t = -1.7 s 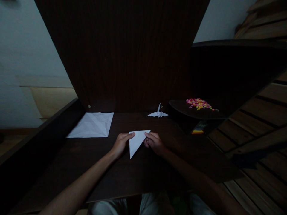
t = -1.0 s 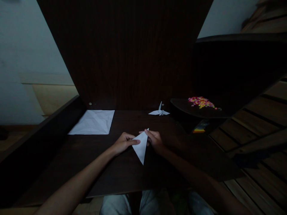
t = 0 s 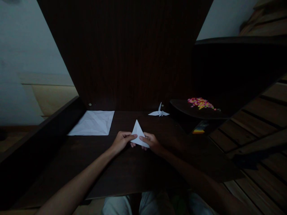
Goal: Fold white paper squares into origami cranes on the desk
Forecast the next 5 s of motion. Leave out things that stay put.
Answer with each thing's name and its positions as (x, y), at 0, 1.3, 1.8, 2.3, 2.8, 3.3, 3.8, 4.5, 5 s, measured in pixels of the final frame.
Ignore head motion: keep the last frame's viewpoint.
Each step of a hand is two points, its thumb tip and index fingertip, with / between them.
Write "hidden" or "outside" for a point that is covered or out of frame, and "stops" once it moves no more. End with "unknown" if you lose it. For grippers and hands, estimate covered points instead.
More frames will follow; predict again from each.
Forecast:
white folded origami paper: (139, 135) (137, 145) (134, 142) (137, 130) (137, 129) (139, 134) (137, 130) (134, 130) (128, 130)
left hand: (138, 136)/(137, 142) (135, 134)/(134, 139) (130, 131)/(128, 135) (135, 132)/(130, 124) (133, 131)/(129, 129) (136, 134)/(133, 129) (133, 131)/(129, 123) (130, 127)/(130, 130) (120, 121)/(119, 126)
right hand: (140, 138)/(138, 141) (140, 142)/(145, 149) (140, 143)/(147, 148) (143, 130)/(145, 137) (143, 131)/(142, 135) (144, 129)/(144, 131) (147, 128)/(145, 124) (146, 132)/(147, 134) (141, 138)/(139, 136)

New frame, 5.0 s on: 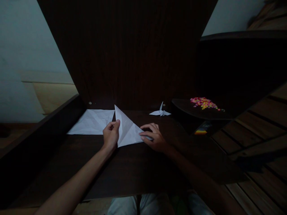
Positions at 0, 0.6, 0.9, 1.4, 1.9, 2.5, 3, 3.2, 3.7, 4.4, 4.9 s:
white folded origami paper: (128, 130) (131, 133) (136, 128) (136, 135) (136, 135) (137, 135) (136, 133) (135, 133) (134, 133) (134, 131) (131, 127)
left hand: (120, 121)/(119, 126) (123, 122)/(122, 128) (124, 122)/(121, 127) (122, 132)/(117, 133) (135, 141)/(135, 130) (132, 137)/(130, 124) (129, 134)/(125, 122) (129, 134)/(125, 122) (127, 132)/(120, 121) (126, 130)/(116, 118) (119, 124)/(113, 116)
right hand: (142, 138)/(139, 136) (141, 138)/(139, 140) (150, 127)/(149, 129) (152, 130)/(152, 128) (138, 141)/(137, 130) (142, 136)/(147, 123) (148, 131)/(151, 119) (148, 129)/(152, 118) (145, 137)/(146, 124) (147, 133)/(148, 124) (144, 144)/(141, 127)

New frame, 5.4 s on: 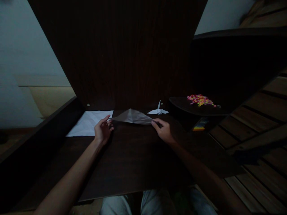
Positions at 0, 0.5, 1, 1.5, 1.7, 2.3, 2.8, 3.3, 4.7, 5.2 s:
white folded origami paper: (132, 118) (135, 123) (136, 126) (138, 129) (137, 129) (136, 129) (135, 131) (136, 130) (137, 132) (139, 129)
left hand: (108, 119)/(110, 116) (118, 121)/(115, 117) (124, 129)/(116, 122) (127, 130)/(119, 123) (127, 128)/(122, 125) (128, 132)/(122, 126) (129, 136)/(125, 130) (129, 137)/(129, 134) (132, 148)/(134, 132) (132, 135)/(129, 120)
right hand: (152, 122)/(150, 123) (150, 124)/(151, 123) (151, 122)/(151, 121) (145, 128)/(146, 126) (145, 127)/(147, 128) (148, 125)/(151, 125) (144, 134)/(144, 130) unknown

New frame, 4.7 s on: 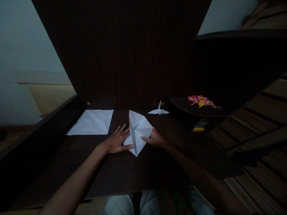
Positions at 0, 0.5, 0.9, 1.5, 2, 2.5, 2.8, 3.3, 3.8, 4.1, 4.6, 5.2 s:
white folded origami paper: (138, 132) (140, 129) (137, 129) (135, 130) (135, 133) (134, 137) (134, 138) (136, 137) (136, 138) (136, 139) (137, 141) (137, 141)
left hand: (132, 148)/(135, 131) (132, 135)/(129, 120) (129, 133)/(127, 119) (128, 131)/(126, 121) (127, 131)/(129, 128) (126, 132)/(129, 128) (125, 133)/(131, 128) (133, 153)/(138, 135) (135, 145)/(140, 134) (136, 145)/(140, 136) (137, 148)/(141, 139) (137, 147)/(140, 132)
right hand: (142, 138)/(141, 130) (142, 136)/(143, 129) (142, 136)/(143, 130) (143, 135)/(141, 132) (145, 138)/(139, 132) (140, 147)/(137, 136) (140, 144)/(137, 136) (144, 146)/(140, 128) (143, 140)/(138, 135) (141, 143)/(137, 140) (143, 138)/(138, 131) (141, 138)/(139, 129)

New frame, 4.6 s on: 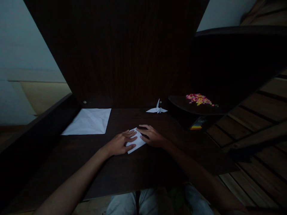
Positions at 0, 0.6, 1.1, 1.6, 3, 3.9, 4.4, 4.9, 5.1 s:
white folded origami paper: (135, 140) (135, 140) (134, 139) (135, 140) (134, 149) (134, 140) (137, 137) (134, 132) (135, 134)
left hand: (135, 147)/(139, 138) (135, 146)/(138, 131) (135, 145)/(132, 127) (136, 146)/(132, 127) (134, 134)/(136, 137) (127, 127)/(129, 129) (136, 138)/(135, 136) (132, 131)/(127, 121) (131, 131)/(128, 122)
right hand: (141, 137)/(136, 130) (139, 137)/(137, 128) (138, 136)/(136, 128) (139, 134)/(136, 130) (138, 139)/(134, 132) (140, 132)/(139, 127) (141, 129)/(142, 127) (140, 132)/(140, 123) (142, 131)/(140, 124)

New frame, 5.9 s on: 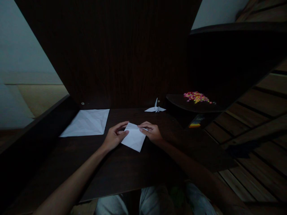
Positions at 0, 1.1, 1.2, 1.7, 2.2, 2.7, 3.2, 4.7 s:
white folded origami paper: (134, 137) (134, 134) (134, 134) (135, 135) (138, 140) (137, 135) (134, 131) (133, 135)
left hand: (129, 132)/(128, 123) (129, 129)/(128, 124) (129, 129)/(128, 126) (132, 134)/(131, 129) (134, 140)/(135, 137) (134, 139)/(133, 133) (131, 134)/(130, 132) (130, 138)/(131, 131)
right hand: (140, 130)/(138, 128) (140, 130)/(138, 124) (140, 130)/(138, 125) (140, 129)/(139, 127) (140, 128)/(139, 122) (143, 124)/(143, 120) (140, 129)/(142, 124) (135, 141)/(132, 134)

